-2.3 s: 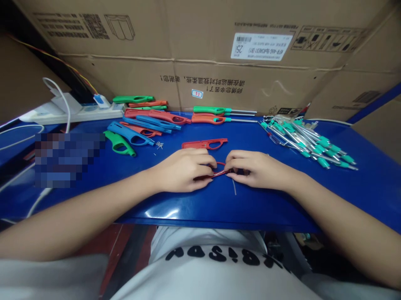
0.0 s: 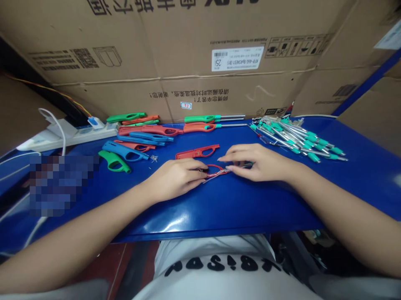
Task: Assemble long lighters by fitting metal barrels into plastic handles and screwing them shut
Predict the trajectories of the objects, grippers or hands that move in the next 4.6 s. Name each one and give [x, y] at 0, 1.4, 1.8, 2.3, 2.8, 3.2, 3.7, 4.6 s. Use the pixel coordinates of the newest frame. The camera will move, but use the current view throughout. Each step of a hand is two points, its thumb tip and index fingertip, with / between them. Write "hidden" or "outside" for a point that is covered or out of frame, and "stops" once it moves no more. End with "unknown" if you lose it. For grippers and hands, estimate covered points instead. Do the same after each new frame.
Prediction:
teal plastic trigger: hidden hidden hidden hidden [239, 152] [232, 153] [214, 167] [210, 170]
left hand: [203, 180]/[210, 178] [193, 181]/[205, 170] [194, 176]/[206, 169] [197, 175]/[208, 167] [203, 178]/[209, 175] [204, 177]/[206, 171] [206, 178]/[206, 167] [207, 180]/[206, 170]
right hand: [230, 168]/[217, 164] [279, 125]/[277, 122] [276, 127]/[275, 124] [276, 127]/[275, 124] [240, 158]/[242, 151] [235, 157]/[240, 158] [222, 167]/[221, 168] [216, 172]/[218, 172]

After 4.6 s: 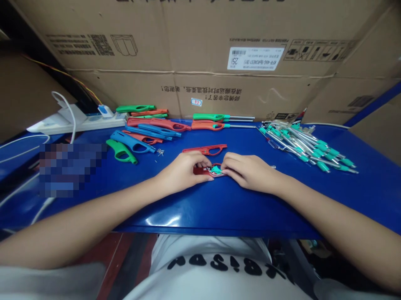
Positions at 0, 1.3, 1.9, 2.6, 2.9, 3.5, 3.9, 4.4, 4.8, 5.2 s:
left hand: [213, 179]/[212, 168] [218, 180]/[218, 172] [212, 173]/[212, 170] [209, 170]/[217, 165] [210, 170]/[216, 166] [211, 172]/[215, 165] [210, 172]/[217, 165] [210, 172]/[215, 172] [211, 174]/[217, 174] [211, 175]/[216, 175]
right hand: [223, 171]/[223, 172] [222, 178]/[216, 164] [231, 174]/[231, 172] [236, 169]/[233, 171] [235, 169]/[232, 171] [236, 169]/[230, 167] [232, 173]/[230, 174] [229, 175]/[226, 175] [230, 168]/[229, 169] [233, 170]/[230, 170]

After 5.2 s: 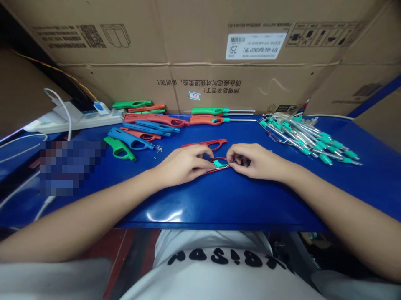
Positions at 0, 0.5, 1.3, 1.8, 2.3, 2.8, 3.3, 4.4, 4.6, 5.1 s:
small metal igniter part: hidden hidden hidden hidden hidden hidden hidden [207, 145] [207, 148] [213, 158]
left hand: [211, 170]/[216, 170] [208, 174]/[216, 168] [206, 172]/[213, 161] [205, 167]/[211, 156] [206, 167]/[215, 159] [206, 165]/[215, 157] [210, 167]/[216, 152] [212, 146]/[210, 150] [213, 151]/[206, 152] [216, 159]/[217, 157]
right hand: [233, 165]/[229, 165] [232, 164]/[230, 167] [235, 167]/[225, 167] [233, 165]/[227, 167] [239, 151]/[233, 153] [276, 129]/[279, 132] [263, 123]/[268, 129] [223, 168]/[223, 169] [223, 160]/[226, 160] [223, 163]/[218, 164]

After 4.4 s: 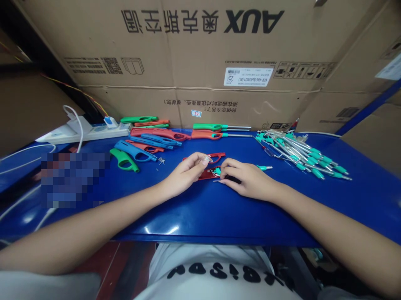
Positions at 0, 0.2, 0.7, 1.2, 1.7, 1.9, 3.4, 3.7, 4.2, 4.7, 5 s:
small metal igniter part: [208, 158] [207, 161] [213, 171] stops
left hand: [212, 160]/[210, 163] [214, 164]/[206, 165] [216, 172]/[217, 170] [216, 174]/[217, 170] [216, 176]/[217, 171] [216, 176]/[218, 171] [217, 176]/[218, 173] [216, 175]/[219, 172] [216, 176]/[220, 172] [216, 176]/[218, 169] [216, 175]/[217, 169]
right hand: [223, 180]/[223, 181] [222, 173]/[225, 173] [222, 176]/[217, 177] [222, 172]/[219, 175] [222, 173]/[220, 176] [222, 173]/[220, 177] [221, 169]/[224, 172] [220, 169]/[224, 174] [220, 167]/[222, 172] [222, 163]/[224, 170] [220, 164]/[223, 170]

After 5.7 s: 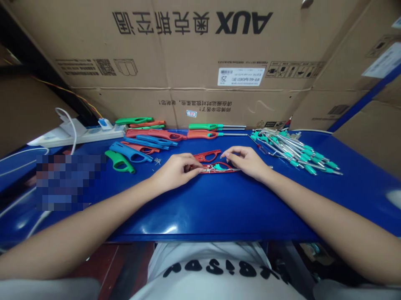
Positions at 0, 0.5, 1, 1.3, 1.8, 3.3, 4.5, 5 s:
left hand: [204, 170]/[205, 169] [207, 175]/[208, 172] [205, 178]/[208, 176] [205, 178]/[208, 178] [205, 178]/[209, 176] [206, 182]/[223, 179] [207, 182]/[219, 177] [207, 183]/[220, 178]
right hand: [222, 154]/[222, 159] [216, 168]/[215, 159] [215, 172]/[214, 159] [215, 172]/[213, 159] [215, 172]/[214, 160] [228, 174]/[227, 179] [229, 177]/[221, 180] [227, 179]/[220, 179]

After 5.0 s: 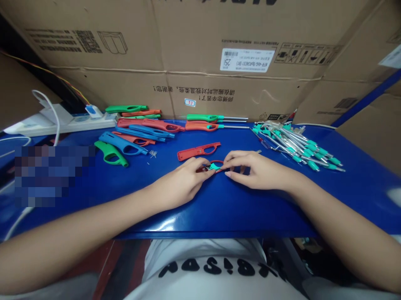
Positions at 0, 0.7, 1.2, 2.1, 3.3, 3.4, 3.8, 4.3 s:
red handle cover half: [199, 152] [199, 152] [199, 152] [198, 148] [206, 167] [207, 167] [207, 168] [207, 162]
left hand: [206, 178]/[219, 173] [208, 181]/[220, 173] [204, 171]/[214, 157] [190, 153]/[195, 150] [200, 175]/[202, 166] [201, 175]/[201, 169] [199, 176]/[201, 170] [200, 169]/[202, 164]
right hand: [228, 174]/[220, 174] [228, 174]/[220, 172] [237, 162]/[230, 162] [231, 169]/[228, 170] [218, 171]/[213, 160] [218, 171]/[213, 160] [217, 173]/[213, 161] [223, 166]/[223, 161]

